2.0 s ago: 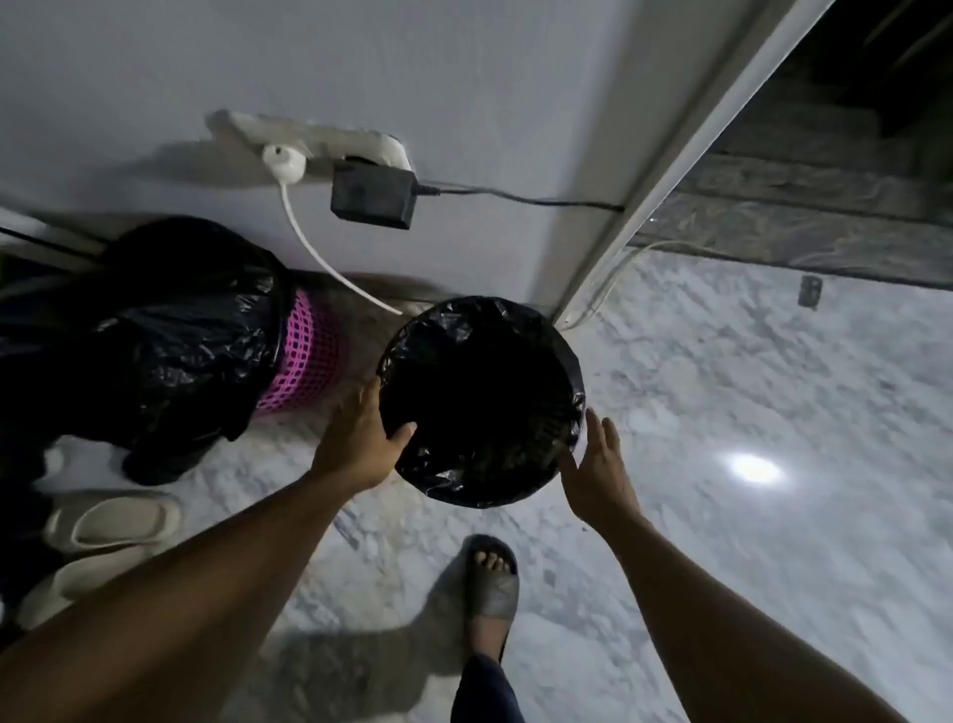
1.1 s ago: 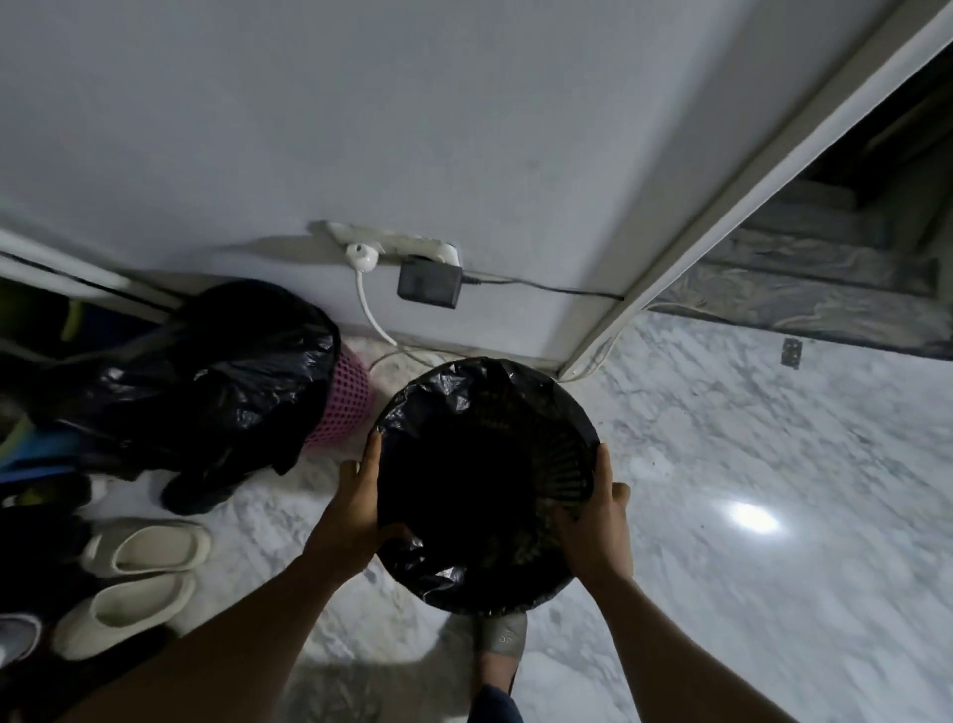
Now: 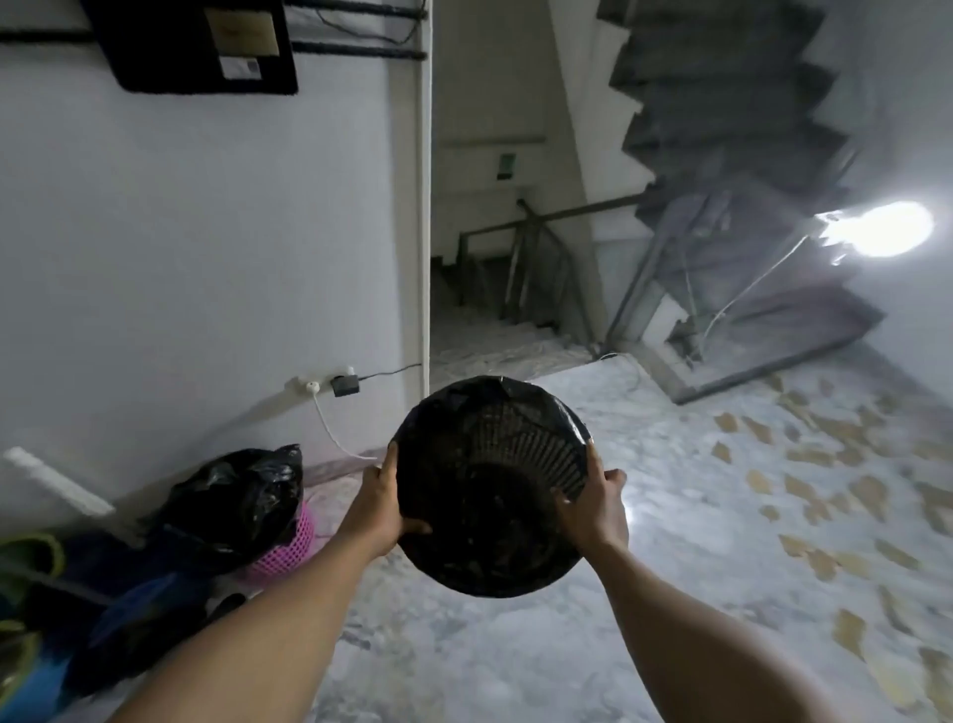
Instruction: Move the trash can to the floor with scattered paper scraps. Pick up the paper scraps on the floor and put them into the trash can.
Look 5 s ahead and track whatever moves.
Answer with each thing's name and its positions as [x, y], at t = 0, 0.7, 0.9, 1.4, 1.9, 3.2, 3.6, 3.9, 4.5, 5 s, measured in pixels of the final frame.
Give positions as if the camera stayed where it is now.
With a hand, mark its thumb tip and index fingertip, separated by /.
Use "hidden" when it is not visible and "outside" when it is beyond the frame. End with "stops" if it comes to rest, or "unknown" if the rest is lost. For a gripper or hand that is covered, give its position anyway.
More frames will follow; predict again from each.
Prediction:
black mesh trash can with black liner: [493, 486] outside outside outside outside outside outside outside stops
bunch of brown cardboard scraps: hidden hidden hidden hidden hidden hidden hidden [866, 548] [866, 548] [801, 537]
left hand: [433, 528]/[399, 434] outside/[886, 606] outside outside outside [935, 466]/outside [944, 478]/outside [948, 484]/outside [822, 544]/[822, 535] [800, 533]/[798, 531]
right hand: [554, 488]/[587, 436] outside outside outside outside outside outside outside [823, 548]/[833, 548] [813, 552]/[827, 558]

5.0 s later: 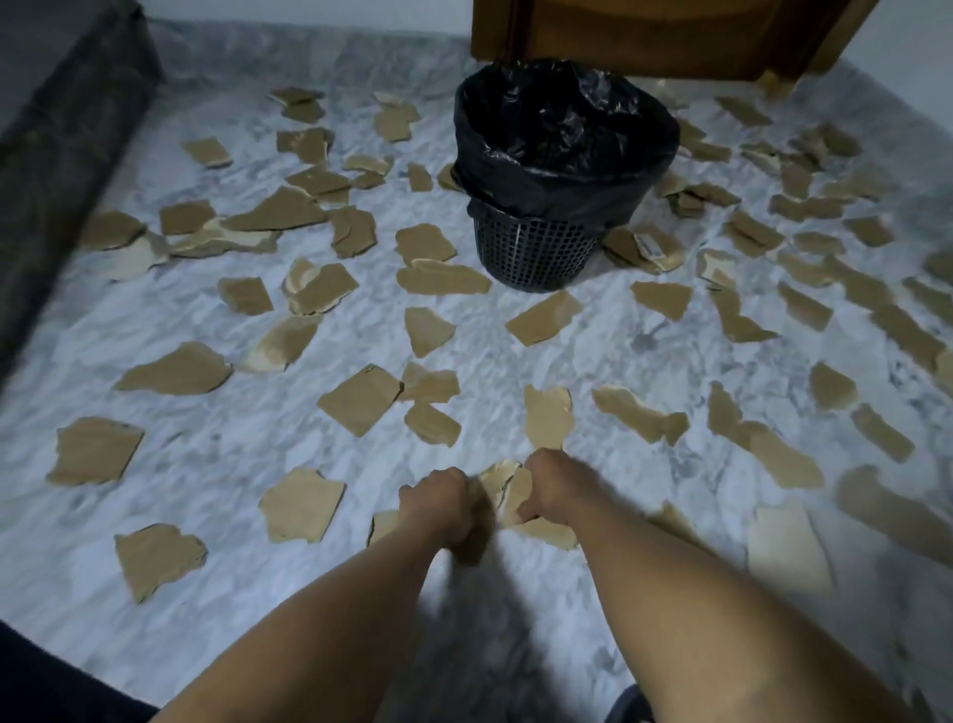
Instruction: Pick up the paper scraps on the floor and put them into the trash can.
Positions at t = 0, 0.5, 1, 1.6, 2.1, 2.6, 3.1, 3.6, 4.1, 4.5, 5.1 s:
bunch of brown cardboard scraps: [476, 514] [420, 534] [423, 529] [303, 501] [347, 450] [373, 404] [285, 417] [47, 466] [68, 450] [103, 453] [121, 438]
bunch of brown cardboard scraps: [539, 519] [531, 422] [504, 429] [421, 445] [420, 401] [426, 419] [393, 421] [191, 547] [185, 527] [274, 406] [271, 379]
left hand: [464, 501]/[457, 493] [420, 549]/[396, 519] [406, 536]/[392, 507] [308, 503]/[272, 493] [343, 463]/[327, 454] [363, 416]/[358, 393] [292, 429]/[258, 417] [65, 459]/[37, 484] [93, 441]/[40, 468] [132, 444]/[64, 472] [147, 442]/[119, 459]
right hand: [519, 514]/[536, 481] [514, 423]/[551, 413] [505, 420]/[516, 411] [396, 436]/[421, 412] [418, 410]/[428, 389] [413, 413]/[431, 392] [393, 425]/[396, 395] [148, 578]/[183, 503] [185, 538]/[200, 500] [252, 416]/[286, 382] [290, 380]/[281, 359]

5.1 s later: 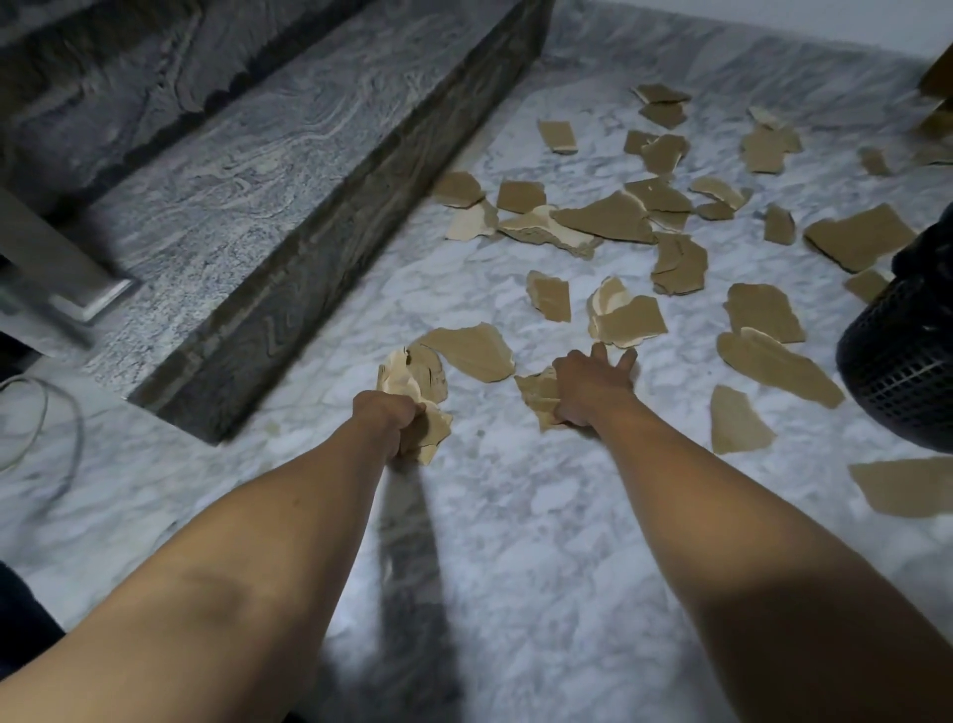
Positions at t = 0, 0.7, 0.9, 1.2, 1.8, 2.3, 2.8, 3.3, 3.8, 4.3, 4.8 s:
bunch of brown cardboard scraps: [415, 400] [487, 365] [486, 352] [485, 350] [528, 365] [535, 351] [533, 351] [565, 314] [587, 329] [609, 343] [725, 343]
bunch of brown cardboard scraps: [546, 398] [695, 435] [698, 440] [674, 442] [611, 351] [612, 342] [601, 336] [619, 349] [728, 402] [696, 410] [866, 501]
left hand: [426, 408]/[398, 408] [492, 369]/[473, 358] [495, 353]/[456, 336] [489, 353]/[464, 338] [503, 362]/[501, 342] [512, 346]/[510, 327] [529, 350]/[524, 333] [559, 306]/[574, 273] [563, 325]/[570, 297] [593, 339]/[592, 319] [737, 353]/[694, 302]
right hand: [566, 410]/[563, 381] [678, 419]/[724, 421] [679, 424]/[722, 425] [645, 429]/[697, 412] [634, 348]/[631, 344] [634, 357]/[630, 313] [609, 314]/[642, 305] [611, 329]/[642, 325] [703, 395]/[756, 371] [696, 417]/[738, 386] [865, 444]/[904, 498]

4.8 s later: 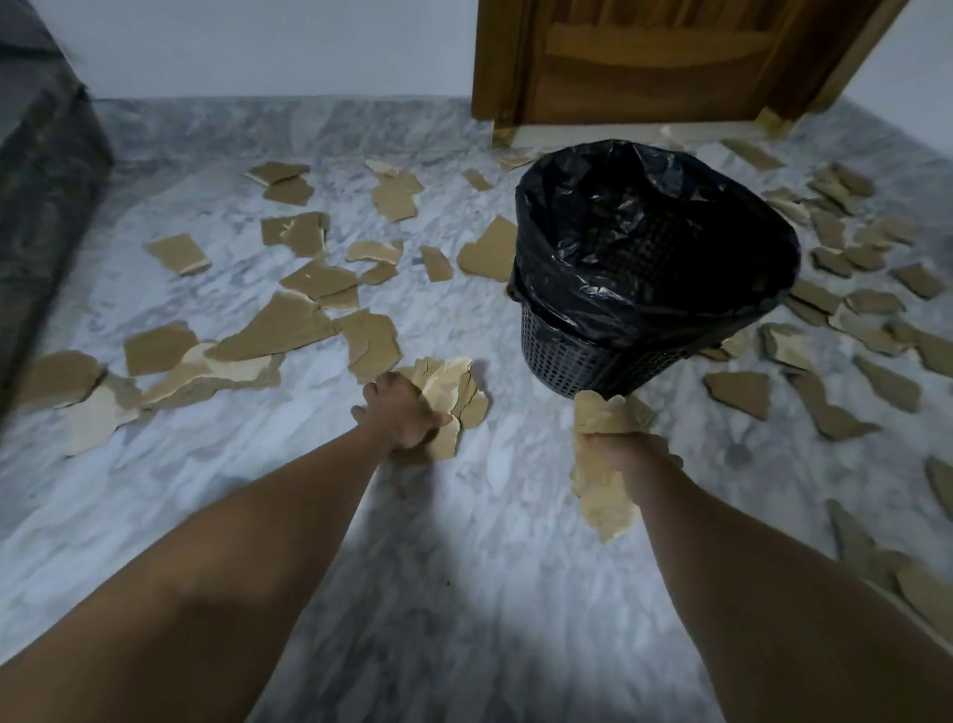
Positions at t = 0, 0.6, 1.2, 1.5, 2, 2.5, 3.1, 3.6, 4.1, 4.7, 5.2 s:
black mesh trash can with black liner: [643, 271] [643, 271] [643, 271] [643, 271] [643, 271] [651, 278] outside outside outside [94, 44] [106, 72]
bunch of brown cardboard scraps: [444, 402] [456, 408] [375, 260] [523, 8] [614, 191] [606, 284] hidden hidden hidden hidden hidden
bunch of brown cardboard scraps: [605, 459] [606, 466] [468, 289] [633, 82] [672, 243] [652, 283] hidden hidden hidden hidden hidden
left hand: [453, 413]/[398, 379] [456, 419]/[420, 394] [406, 250]/[378, 261] [537, 50]/[490, 47] [635, 162]/[588, 148] [552, 243]/[538, 202] outside outside outside [26, 96]/outside [15, 66]/outside
right hand: [577, 428]/[621, 444] [575, 434]/[615, 447] [425, 293]/[477, 266] [590, 54]/[645, 45] [707, 157]/[732, 162] [747, 274]/[784, 250] outside outside outside [176, 92]/[170, 72] [164, 53]/[178, 75]

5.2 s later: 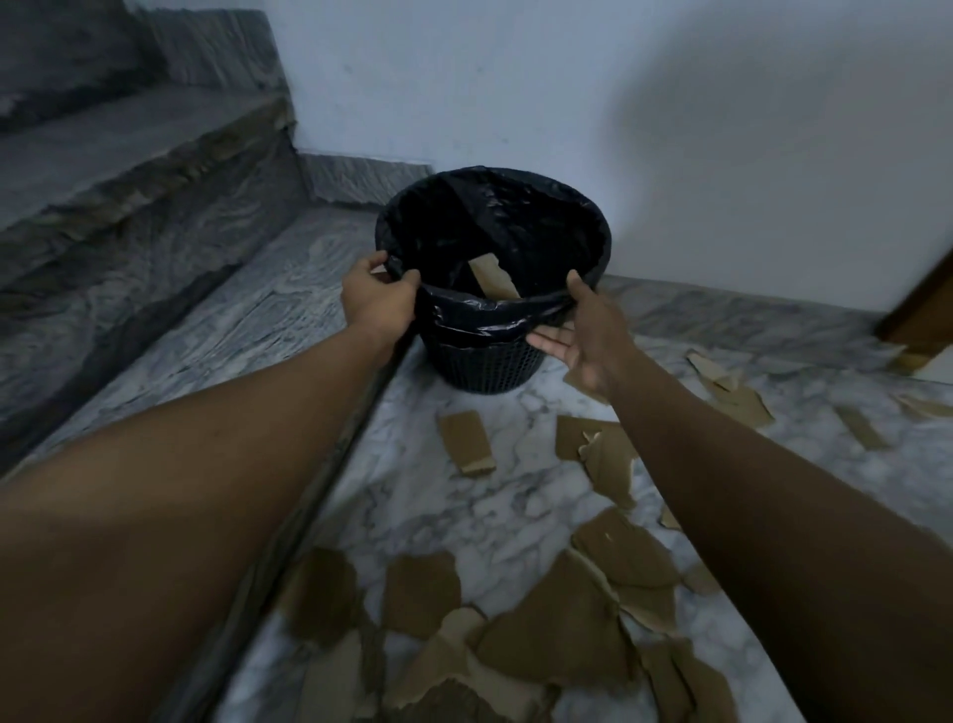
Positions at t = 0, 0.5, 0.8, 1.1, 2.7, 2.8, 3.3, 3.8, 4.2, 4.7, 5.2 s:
bunch of brown cardboard scraps: [328, 623] [328, 623] [328, 623] [330, 662] [438, 628] [441, 632] [495, 651] [552, 642] [589, 616] [594, 630] [560, 622]
bunch of large brown cardboard scraps: [514, 653] [514, 653] [514, 653] [473, 650] [555, 654] [617, 660] [691, 722] outside outside outside [676, 691]
left hand: [415, 270]/[387, 257] [427, 378]/[404, 369] [378, 599]/[343, 543] [381, 637]/[343, 532] [471, 630]/[420, 592] [449, 630]/[419, 563] [495, 659]/[478, 579] [543, 661]/[544, 570] [572, 604]/[605, 538] [573, 645]/[580, 563] [533, 638]/[552, 550]
right hand: [562, 275]/[556, 285] [505, 402]/[527, 410] [427, 679]/[419, 616] [436, 688]/[425, 628] [528, 647]/[555, 575] [592, 633]/[610, 570] [683, 714]/[737, 676] outside/[697, 690] outside/[675, 679] outside/[667, 677] [667, 660]/[687, 632]

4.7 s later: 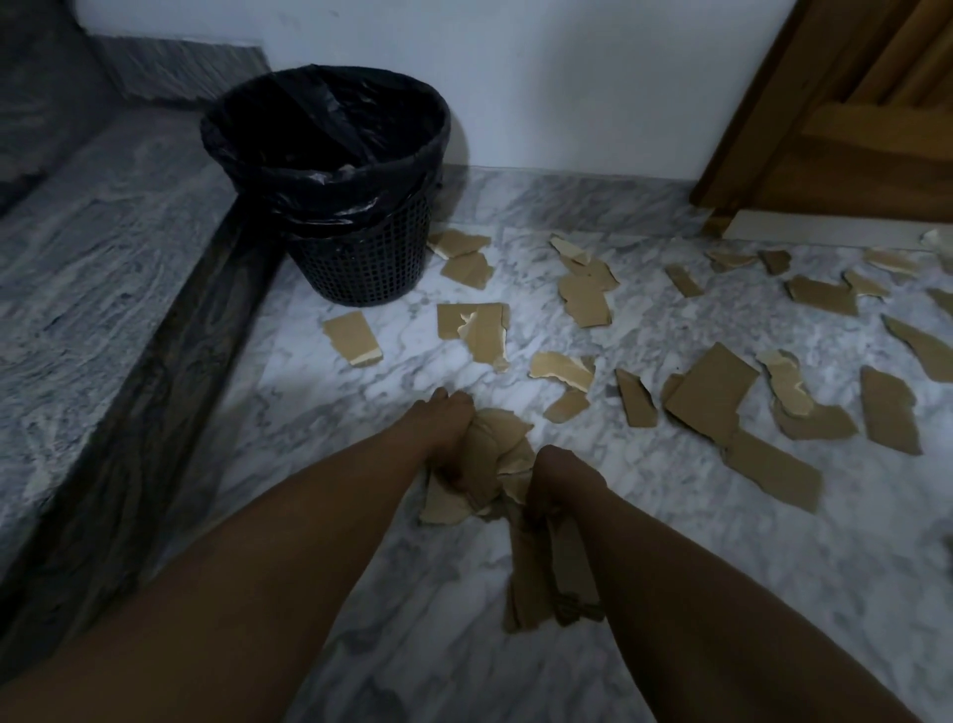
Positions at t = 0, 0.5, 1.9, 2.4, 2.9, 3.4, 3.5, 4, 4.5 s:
bunch of brown cardboard scraps: [479, 465] [448, 461] [402, 387] [402, 388] [468, 362] [476, 358] [473, 358] [454, 367] [437, 406]
bunch of large brown cardboard scraps: [548, 552] [550, 502] [473, 364] [504, 356] [537, 388] [521, 389] [519, 388] [534, 398] [515, 471]
left hand: [461, 476]/[464, 416] [425, 475]/[435, 406] [393, 398]/[384, 352] [404, 396]/[376, 322] [456, 356]/[464, 316] [468, 362]/[465, 324] [462, 359]/[459, 329] [446, 366]/[427, 337] [429, 407]/[407, 377]
right hand: [524, 523]/[536, 482] [531, 465]/[549, 446] [476, 333]/[506, 326] [495, 315]/[529, 310] [535, 355]/[576, 345] [535, 357]/[564, 348] [530, 356]/[556, 352] [533, 363]/[577, 349] [511, 443]/[557, 424]

